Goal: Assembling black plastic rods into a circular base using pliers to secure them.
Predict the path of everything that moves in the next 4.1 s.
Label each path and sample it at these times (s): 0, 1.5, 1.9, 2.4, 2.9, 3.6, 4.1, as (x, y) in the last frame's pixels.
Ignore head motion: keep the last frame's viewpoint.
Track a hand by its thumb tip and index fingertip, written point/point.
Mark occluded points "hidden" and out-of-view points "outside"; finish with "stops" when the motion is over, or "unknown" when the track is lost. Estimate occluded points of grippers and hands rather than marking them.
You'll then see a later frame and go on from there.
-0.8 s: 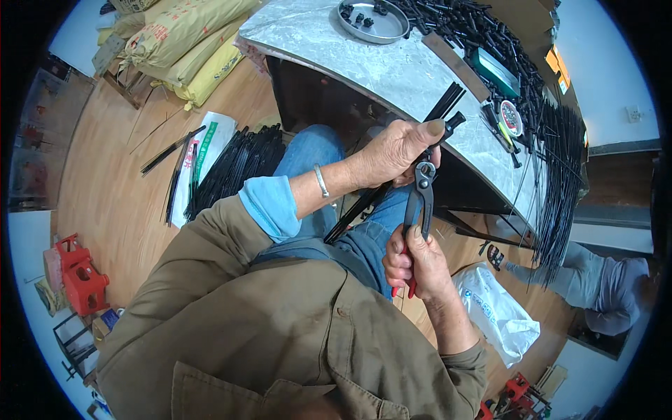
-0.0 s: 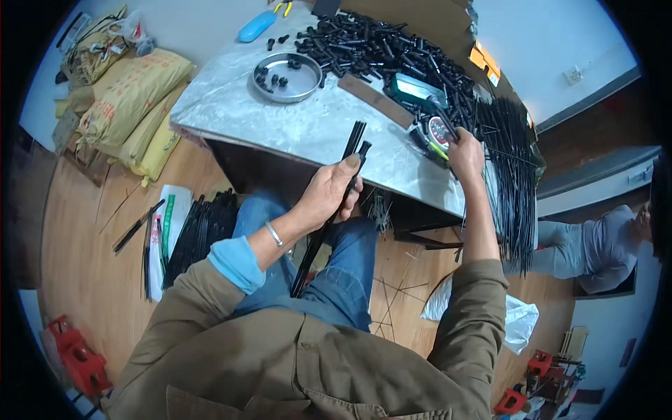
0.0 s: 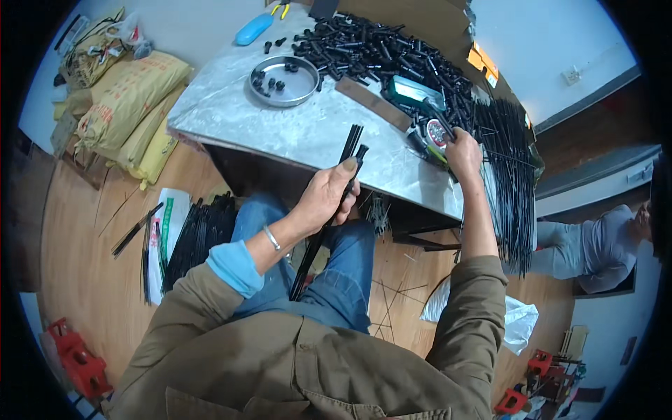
bundle of black rods with plastic hub: (329, 208) (316, 198) (316, 209) (329, 223) (322, 220) (311, 222) (312, 223)
red-handled pliers: (447, 128) (439, 157) (381, 191) (397, 191) (390, 183) (371, 197) (372, 195)
left hand: (352, 158)/(353, 193) (332, 159)/(343, 188) (329, 175)/(346, 186) (347, 195)/(355, 202) (339, 184)/(356, 197) (325, 175)/(343, 191) (325, 175)/(344, 193)
right hand: (447, 137)/(452, 137) (438, 131)/(435, 142) (370, 178)/(352, 187) (367, 182)/(360, 191) (367, 182)/(358, 189) (346, 195)/(338, 205) (346, 196)/(336, 190)

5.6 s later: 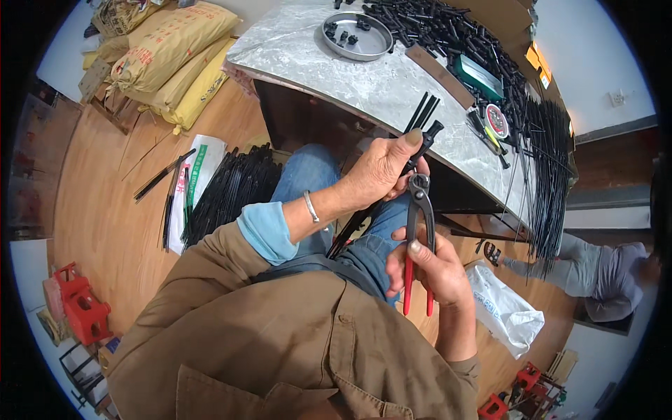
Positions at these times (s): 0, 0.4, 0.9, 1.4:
red-handled pliers: (420, 236) (428, 242) (432, 208) (441, 229)
right hand: (413, 242)/(398, 237) (430, 243)/(398, 237) (429, 228)/(430, 219) (430, 237)/(422, 232)

